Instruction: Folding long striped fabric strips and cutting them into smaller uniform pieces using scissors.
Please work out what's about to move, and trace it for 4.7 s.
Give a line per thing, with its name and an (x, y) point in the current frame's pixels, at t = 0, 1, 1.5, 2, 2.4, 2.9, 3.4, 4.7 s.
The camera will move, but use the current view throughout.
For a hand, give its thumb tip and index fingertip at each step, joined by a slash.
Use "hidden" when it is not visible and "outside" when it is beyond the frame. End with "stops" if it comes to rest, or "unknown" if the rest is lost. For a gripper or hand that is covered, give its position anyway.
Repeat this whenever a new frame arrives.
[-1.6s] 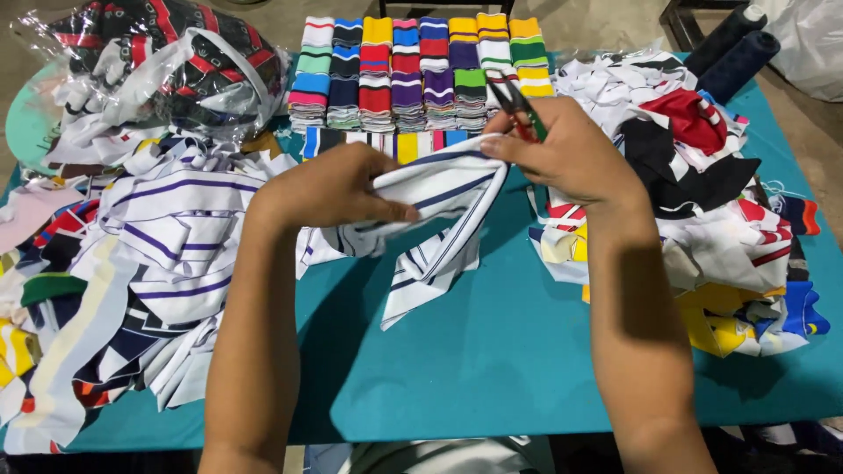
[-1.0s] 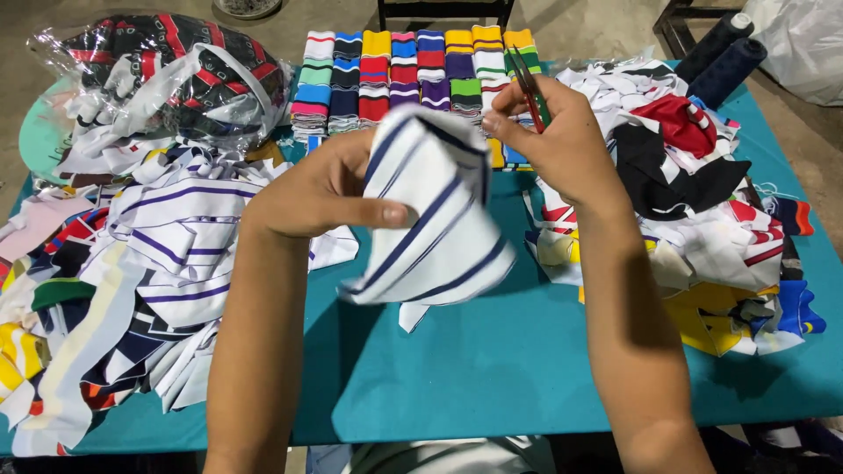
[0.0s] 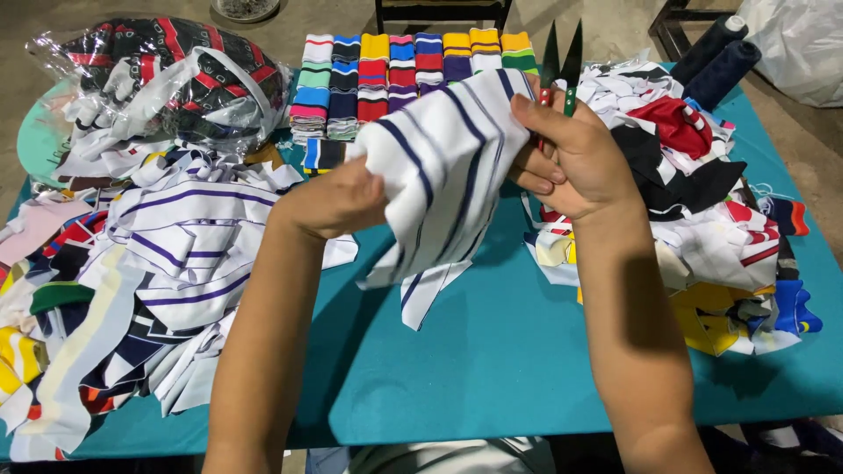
white fabric strip with navy stripes: (441, 171) (433, 188) (422, 181) (422, 189) (412, 191) (381, 224) (390, 230) (418, 239)
red and green thread snips: (558, 79) (555, 85) (556, 90) (544, 94) (527, 106) hidden hidden (651, 146)
heap of mixed-colour fabric scraps: (681, 208) (681, 208) (681, 208) (681, 208) (681, 208) (676, 211) (672, 215) (648, 212)
left hand: (384, 185)/(422, 169) (390, 167)/(360, 41) (359, 129)/(350, 25) (362, 146)/(394, 98) (340, 148)/(383, 128) (343, 191)/(381, 192) (396, 200)/(389, 215) (439, 225)/(424, 247)
right hand: (515, 103)/(525, 109) (514, 107)/(524, 105) (502, 133)/(483, 83) (491, 135)/(489, 94) (484, 143)/(481, 119) (628, 137)/(650, 127) (612, 135)/(642, 129) (756, 212)/(758, 210)

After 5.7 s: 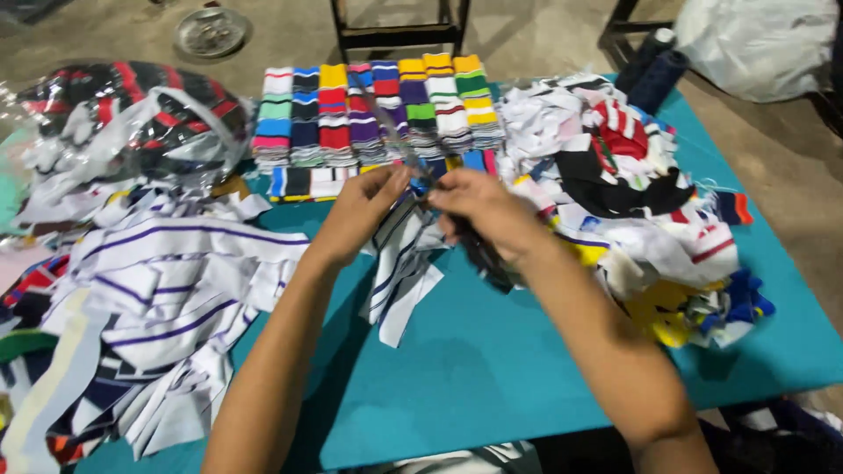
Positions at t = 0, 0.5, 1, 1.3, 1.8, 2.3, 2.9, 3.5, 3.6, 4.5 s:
white fabric strip with navy stripes: (402, 250) (378, 255) (376, 271) (303, 203) (201, 160) (369, 218) (388, 215) (416, 189) (414, 189) (331, 188)
large black tailor scissors: (432, 198) (381, 201) (391, 205) (419, 186) (420, 214) (441, 232) (433, 259) stops
left hand: (415, 167)/(420, 190) (384, 156)/(376, 194) (411, 175)/(390, 200) (241, 132)/(241, 117) (94, 95)/(49, 44) (340, 163)/(368, 138) (335, 162)/(340, 158) (387, 169)/(390, 178) (386, 170)/(383, 166) (282, 124)/(296, 108)
right hand: (431, 198)/(437, 192) (422, 243)/(399, 226) (408, 293)/(386, 241) (439, 258)/(432, 197) (464, 262)/(442, 213) (461, 253)/(444, 227) (391, 185)/(376, 160) (431, 171)/(429, 136) (430, 171)/(428, 135) (452, 177)/(449, 162)

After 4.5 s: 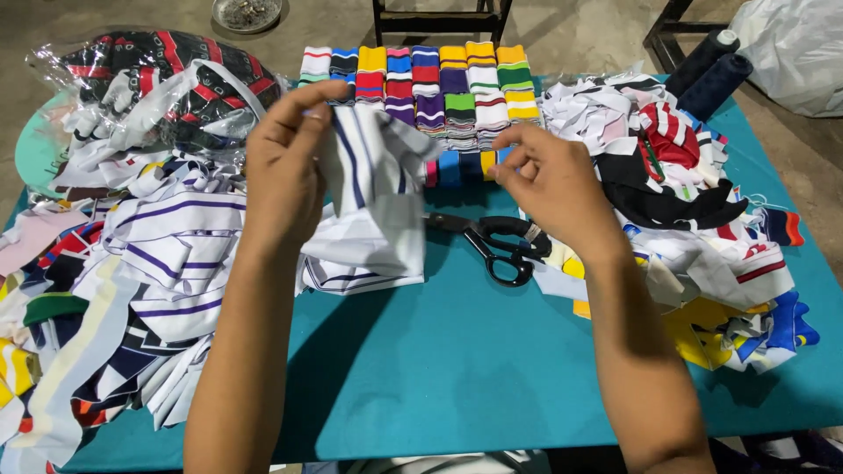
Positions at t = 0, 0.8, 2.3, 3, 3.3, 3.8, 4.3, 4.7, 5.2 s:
white fabric strip with navy stripes: (371, 178) (345, 163) (309, 145) (301, 129) (332, 122) (326, 122) (326, 123) (332, 122) (336, 122)
large black tailor scissors: (477, 234) (462, 231) (429, 213) (401, 215) (415, 203) (418, 212) stops
left hand: (328, 107)/(343, 92) (328, 137)/(303, 74) (299, 125)/(227, 48) (318, 125)/(230, 31) (359, 142)/(292, 40) (355, 142)/(284, 41) (357, 144)/(289, 43) (363, 149)/(294, 42) (366, 159)/(301, 46)
right hand: (494, 174)/(492, 158) (502, 254)/(478, 231) (489, 282)/(427, 245) (456, 273)/(399, 248) (450, 256)/(422, 232) (446, 290)/(422, 241) (447, 294)/(420, 244) stops

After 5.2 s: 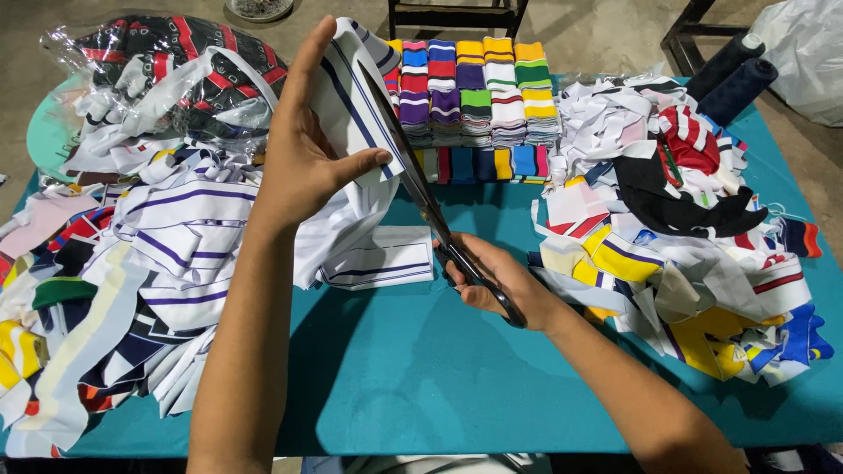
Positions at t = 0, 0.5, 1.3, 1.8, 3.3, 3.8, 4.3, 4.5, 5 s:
white fabric strip with navy stripes: (356, 112) (353, 113) (348, 106) (346, 105) (347, 105) (369, 118) (383, 125) (380, 125) (374, 117)
left hand: (385, 151)/(324, 31) (382, 151)/(323, 30) (380, 148)/(315, 25) (379, 149)/(313, 22) (377, 141)/(314, 22) (400, 163)/(349, 35) (411, 169)/(367, 39) (391, 138)/(350, 35) (392, 140)/(334, 28)
right hand: (459, 287)/(433, 244) (449, 290)/(431, 246) (447, 286)/(431, 247) (443, 287)/(430, 250) (438, 288)/(432, 253) (448, 279)/(430, 255) (447, 290)/(432, 251) stops

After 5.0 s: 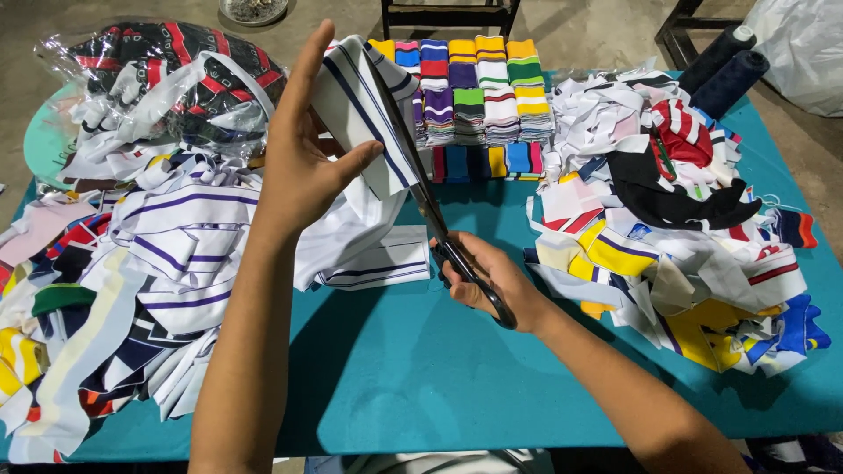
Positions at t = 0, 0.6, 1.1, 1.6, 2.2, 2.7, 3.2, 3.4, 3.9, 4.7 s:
white fabric strip with navy stripes: (365, 118) (360, 118) (356, 118) (354, 120) (353, 118) (355, 118) (353, 117) (352, 117) (347, 118) (348, 124)
left hand: (384, 140)/(322, 31) (389, 154)/(313, 27) (383, 156)/(309, 25) (382, 158)/(301, 23) (380, 153)/(303, 26) (383, 154)/(303, 25) (383, 156)/(300, 21) (380, 156)/(300, 25) stops

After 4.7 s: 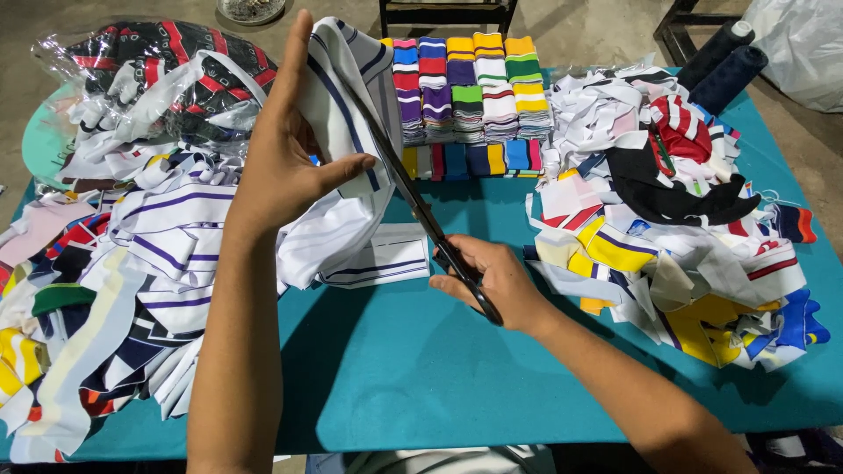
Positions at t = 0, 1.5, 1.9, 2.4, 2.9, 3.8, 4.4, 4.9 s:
white fabric strip with navy stripes: (345, 118) (372, 200) (440, 198) (467, 199) (443, 202) (364, 156) (346, 159) (317, 123)
large black tailor scissors: (415, 201) (452, 297) (451, 295) (451, 295) (451, 295) (452, 295) (462, 164) (414, 202)
left hand: (373, 154)/(299, 21) (366, 146)/(388, 118) (411, 163)/(430, 138) (418, 156)/(430, 215) (442, 193)/(439, 178) (372, 139)/(368, 125) (334, 102)/(336, 122) (327, 108)/(314, 93)
right hand: (430, 284)/(429, 258) (481, 284)/(470, 241) (462, 204)/(448, 199) (481, 184)/(456, 196) (454, 193)/(446, 210) (522, 314)/(497, 288) (498, 246)/(487, 231) (451, 273)/(439, 269)

